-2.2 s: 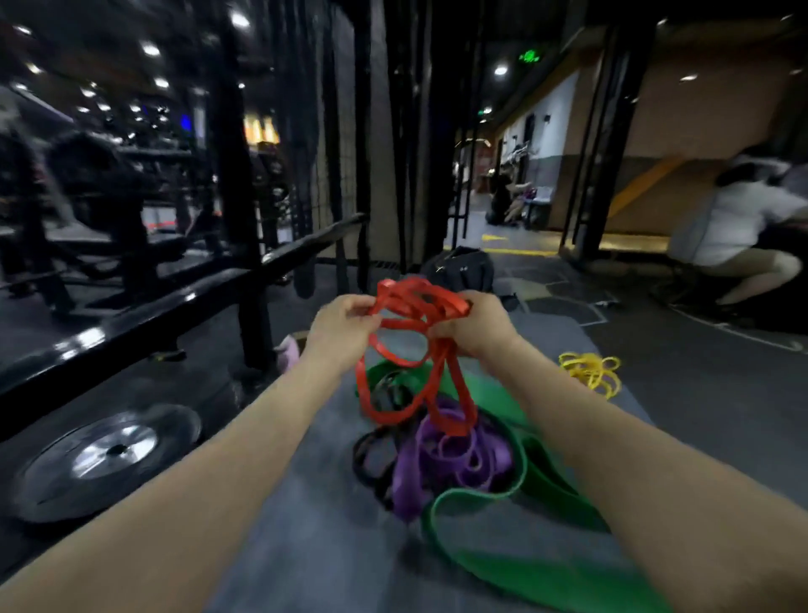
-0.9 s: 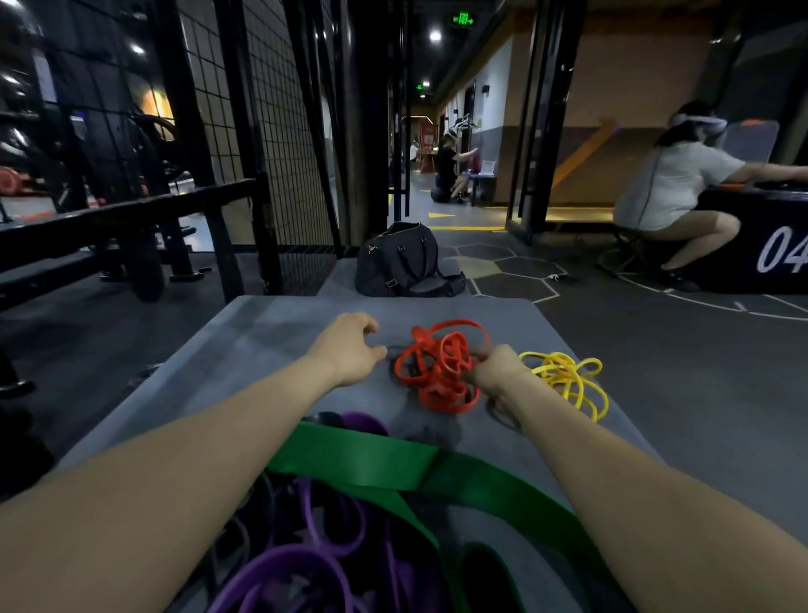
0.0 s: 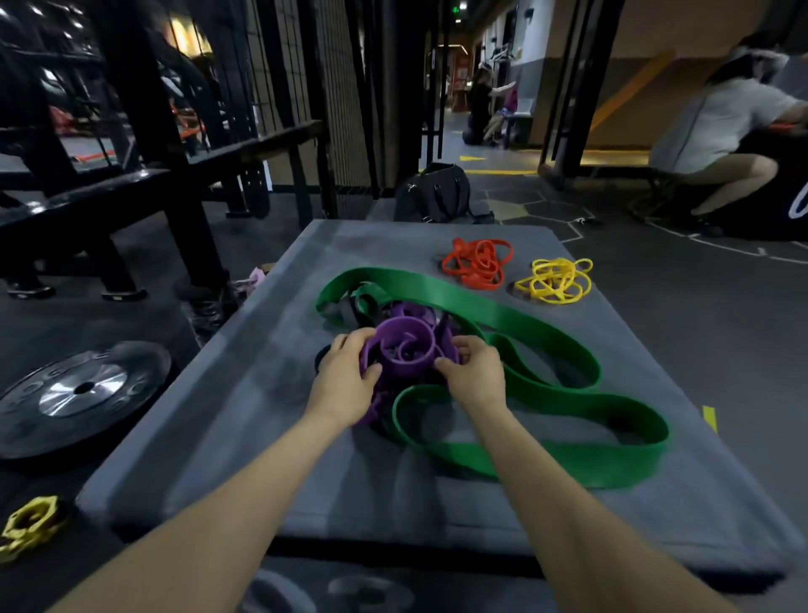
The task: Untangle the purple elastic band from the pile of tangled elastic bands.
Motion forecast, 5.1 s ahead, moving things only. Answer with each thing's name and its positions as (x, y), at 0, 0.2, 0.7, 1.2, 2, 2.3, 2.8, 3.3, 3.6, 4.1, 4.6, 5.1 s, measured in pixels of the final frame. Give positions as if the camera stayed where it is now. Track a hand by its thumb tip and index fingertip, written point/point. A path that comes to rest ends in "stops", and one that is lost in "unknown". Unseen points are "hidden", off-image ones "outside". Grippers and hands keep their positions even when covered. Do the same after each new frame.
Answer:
purple elastic band: (407, 348) (399, 348) (397, 369) (399, 368) (402, 375) (406, 366) (417, 364) (400, 377) (420, 386) stops
black elastic band: (353, 316) (353, 316) (353, 316) (357, 346) (317, 356) (352, 360) (334, 356) (315, 362) (296, 366) (308, 380) (323, 342) (308, 361)
wide green elastic band: (530, 379) (530, 379) (530, 379) (530, 379) (530, 379) (530, 379) (530, 379) (530, 379) (501, 375) (493, 351) (484, 358) (437, 355)
left hand: (379, 363)/(377, 330) (367, 358)/(359, 330) (370, 361)/(377, 384) (343, 384)/(339, 375) (260, 387)/(250, 404) (322, 367)/(312, 349) (385, 385)/(366, 367) (274, 392)/(286, 377) (244, 396)/(255, 375) (263, 396)/(281, 376) (314, 355)/(309, 362) (282, 364)/(279, 367)
right hand: (434, 358)/(451, 341) (420, 364)/(439, 339) (393, 346)/(391, 331) (399, 361)/(400, 343) (375, 395)/(399, 356) (388, 396)/(407, 362) (443, 362)/(442, 349) (423, 356)/(431, 336) (344, 350)/(352, 309) (349, 331)/(344, 294) (356, 428)/(333, 379) (314, 371)/(297, 343)

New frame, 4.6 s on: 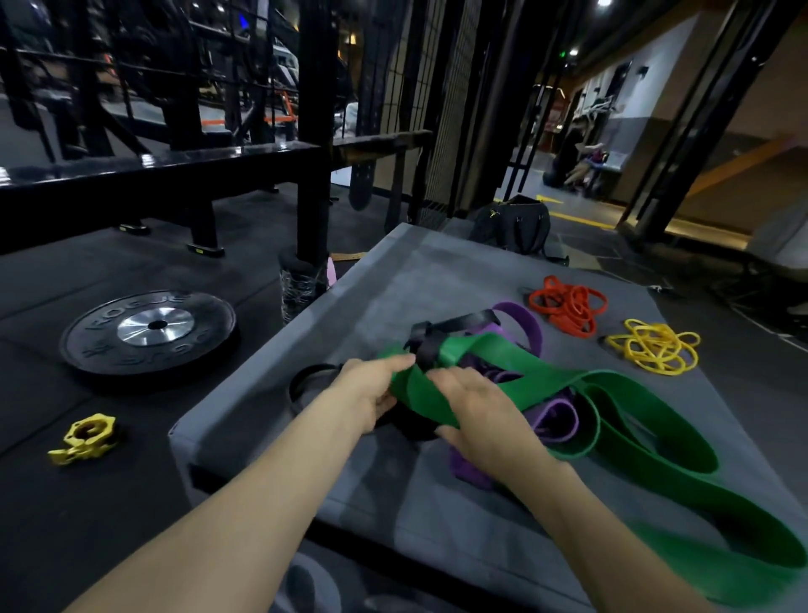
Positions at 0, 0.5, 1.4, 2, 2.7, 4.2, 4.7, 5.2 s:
black elastic band: (429, 348) (402, 362) (465, 316) (485, 338) (493, 332) (520, 313) (528, 293) (451, 293)
wide green elastic band: (587, 411) (540, 393) (483, 370) (511, 402) (566, 440) (546, 426) (570, 421) (512, 413)
left hand: (418, 358)/(404, 363) (386, 359)/(378, 360) (374, 316)/(350, 338) (389, 353)/(372, 317) (432, 296)/(412, 302) (446, 351)/(431, 306) (420, 272)/(408, 280) (300, 269)/(305, 283)
right hand: (442, 445)/(428, 387) (405, 373)/(392, 341) (529, 280)/(530, 287) (564, 344)/(566, 345) (566, 349)/(572, 355) (524, 258)/(524, 255) (573, 285)/(571, 281) (590, 293)/(606, 318)

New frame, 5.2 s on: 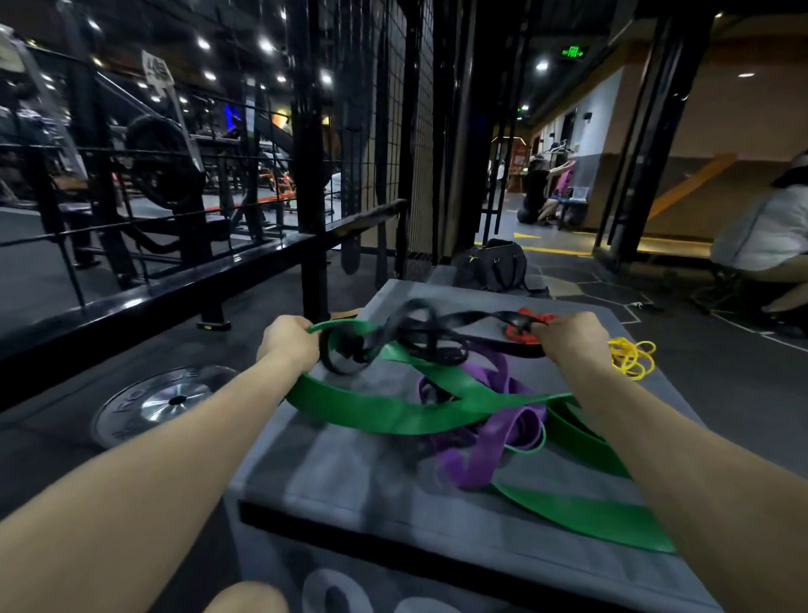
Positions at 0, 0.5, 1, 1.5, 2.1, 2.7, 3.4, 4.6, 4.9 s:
purple elastic band: (490, 427) (490, 427) (490, 427) (490, 427) (490, 427) (490, 427) (490, 427) (491, 295) (473, 310)
black elastic band: (429, 335) (421, 392) (425, 364) (437, 351) (435, 357) (400, 380) (423, 386) (484, 298) (468, 346)
wide green elastic band: (467, 407) (529, 437) (529, 437) (529, 437) (529, 437) (529, 437) (529, 437) (548, 361) (566, 384)
left hand: (314, 332)/(319, 342) (382, 369)/(366, 382) (388, 368)/(371, 377) (385, 280)/(379, 300) (394, 287)/(400, 266) (341, 338)/(348, 329) (421, 380)/(404, 387) (416, 206)/(418, 222) (437, 286)/(426, 300)
right hand: (532, 321)/(546, 338) (515, 314)/(519, 334) (540, 307)/(537, 321) (589, 278)/(580, 290) (523, 330)/(540, 350) (522, 343)/(532, 319) (464, 376)/(446, 366) (549, 319)/(552, 319) (554, 351)/(563, 348)

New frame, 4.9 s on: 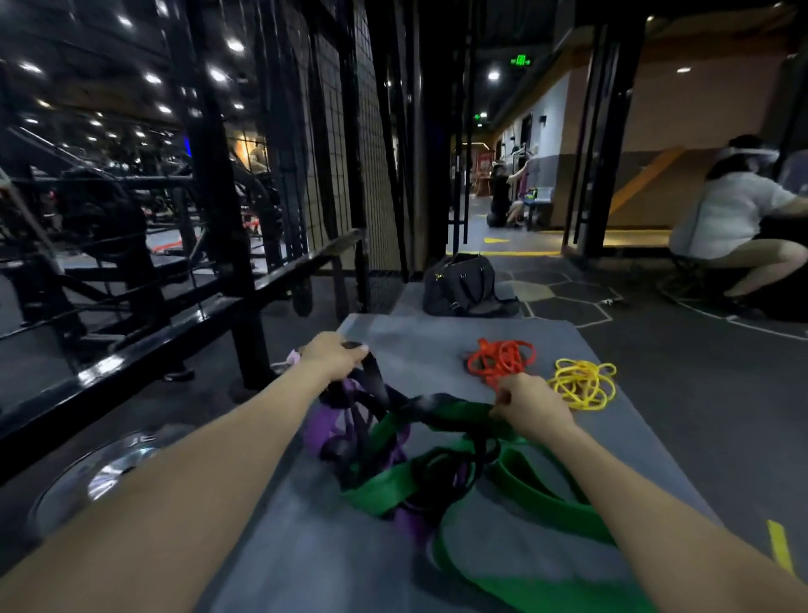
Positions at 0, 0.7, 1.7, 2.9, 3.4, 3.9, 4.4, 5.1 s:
purple elastic band: (353, 436) (380, 534) stops
black elastic band: (404, 415) (404, 410) (361, 381) (405, 322) (431, 365) (462, 347) (432, 331) (451, 370)
wide green elastic band: (499, 468) (508, 475) (433, 495) (571, 567) stops
left hand: (367, 348)/(356, 366) (433, 344)/(422, 356) (351, 254)/(352, 270) (385, 264)/(383, 268) (437, 269)/(428, 270) (423, 420)/(417, 405) (409, 313)/(395, 323) (454, 232)/(449, 258)
right hand: (495, 410)/(503, 408) (502, 412)/(507, 408) (369, 415)/(390, 368) (473, 292)/(491, 311) (402, 336)/(411, 341) (449, 326)/(451, 330) (467, 306)/(479, 319) (441, 338)/(439, 337)

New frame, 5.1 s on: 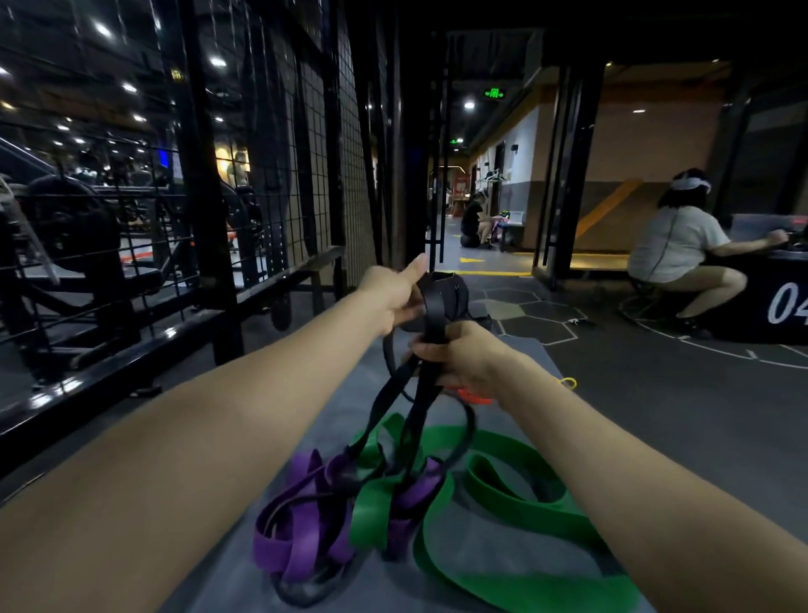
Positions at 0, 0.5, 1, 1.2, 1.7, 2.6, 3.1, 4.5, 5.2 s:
purple elastic band: (322, 516) (322, 516) (322, 516) (322, 516) (322, 516) (322, 516) (322, 516) (322, 516) (251, 534)
black elastic band: (423, 379) (497, 378) (456, 342) (450, 324) (452, 353) (466, 305) (452, 305) (469, 455) (401, 513)
left hand: (426, 257)/(422, 280) (476, 420)/(447, 378) (418, 349)/(413, 333) (422, 315)/(417, 303) (455, 334)/(444, 322) (382, 335)/(380, 325) (362, 318)/(372, 308) (308, 476)/(314, 467) (278, 493)/(292, 491)
right hand: (414, 350)/(412, 349) (475, 316)/(481, 318) (485, 320)/(492, 340) (464, 323)/(460, 345) (421, 363)/(422, 363) (491, 270)/(496, 272) (487, 282)/(490, 287) (490, 433)/(489, 434) (336, 459)/(295, 445)

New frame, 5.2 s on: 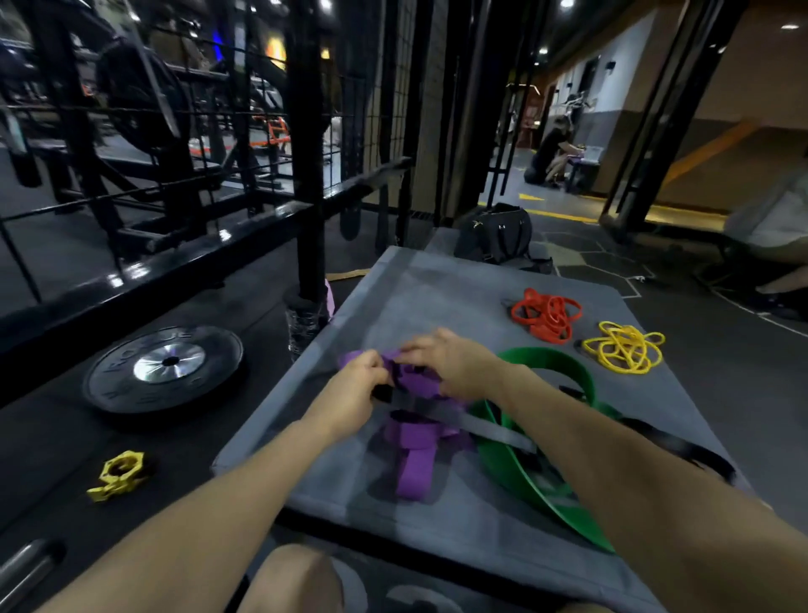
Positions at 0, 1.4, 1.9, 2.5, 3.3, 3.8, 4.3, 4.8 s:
purple elastic band: (410, 423) (434, 382) (463, 359) (521, 368) (532, 391) (528, 409) (447, 379) (483, 411)
black elastic band: (492, 432) (465, 415) (479, 420) (538, 441) (530, 427) (535, 424) (536, 405) (559, 410)
left hand: (371, 391)/(384, 392) (366, 360)/(386, 348) (367, 346)/(385, 331) (396, 310)/(395, 323) (491, 306)/(483, 316) (505, 351)/(480, 375) (330, 244)/(327, 266) (481, 373)/(477, 335)
right hand: (433, 370)/(391, 349) (445, 355)/(453, 352) (485, 310)/(478, 293) (540, 239)/(526, 217) (494, 312)/(496, 324) (493, 307)/(492, 313) (566, 326)/(566, 327) (555, 332)/(555, 343)

